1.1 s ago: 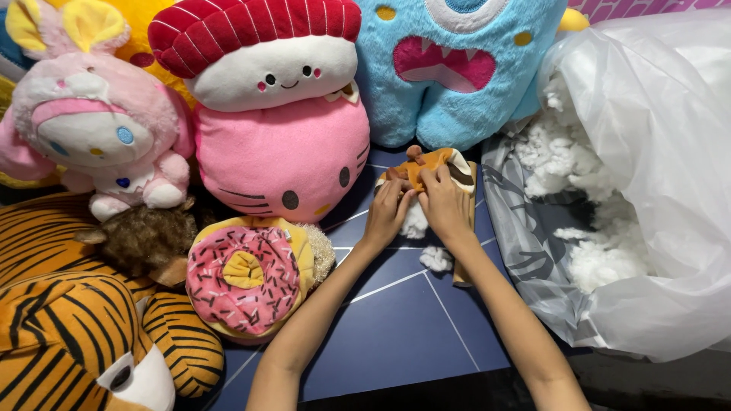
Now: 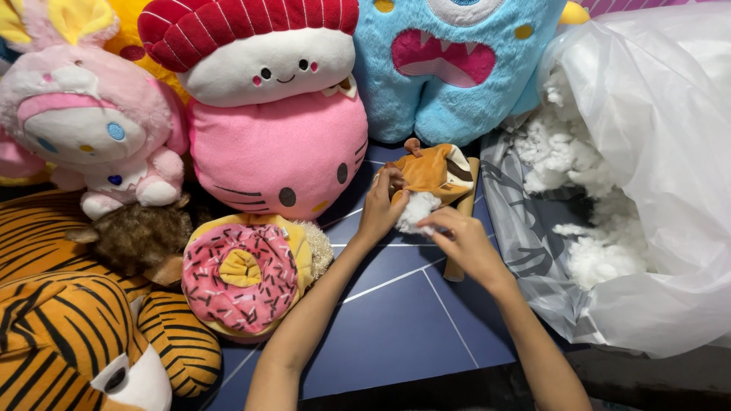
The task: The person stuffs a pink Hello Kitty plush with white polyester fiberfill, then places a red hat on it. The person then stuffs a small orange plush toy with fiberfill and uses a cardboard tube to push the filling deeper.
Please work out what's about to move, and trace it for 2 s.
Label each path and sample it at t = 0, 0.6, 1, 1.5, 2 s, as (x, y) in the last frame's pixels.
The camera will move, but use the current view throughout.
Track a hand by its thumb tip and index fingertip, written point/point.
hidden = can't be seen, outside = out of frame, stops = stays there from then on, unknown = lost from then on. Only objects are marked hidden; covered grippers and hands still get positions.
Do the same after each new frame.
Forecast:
small orange plush toy: (429, 171) (423, 164) (414, 170) (418, 166) (413, 170)
left hand: (407, 192)/(401, 177) (409, 189)/(406, 170) (415, 209)/(417, 171) (405, 198)/(411, 169) (411, 199)/(412, 170)
right hand: (429, 235)/(418, 226) (421, 198)/(426, 178) (428, 175)/(429, 174) (418, 207)/(420, 184) (428, 179)/(423, 175)

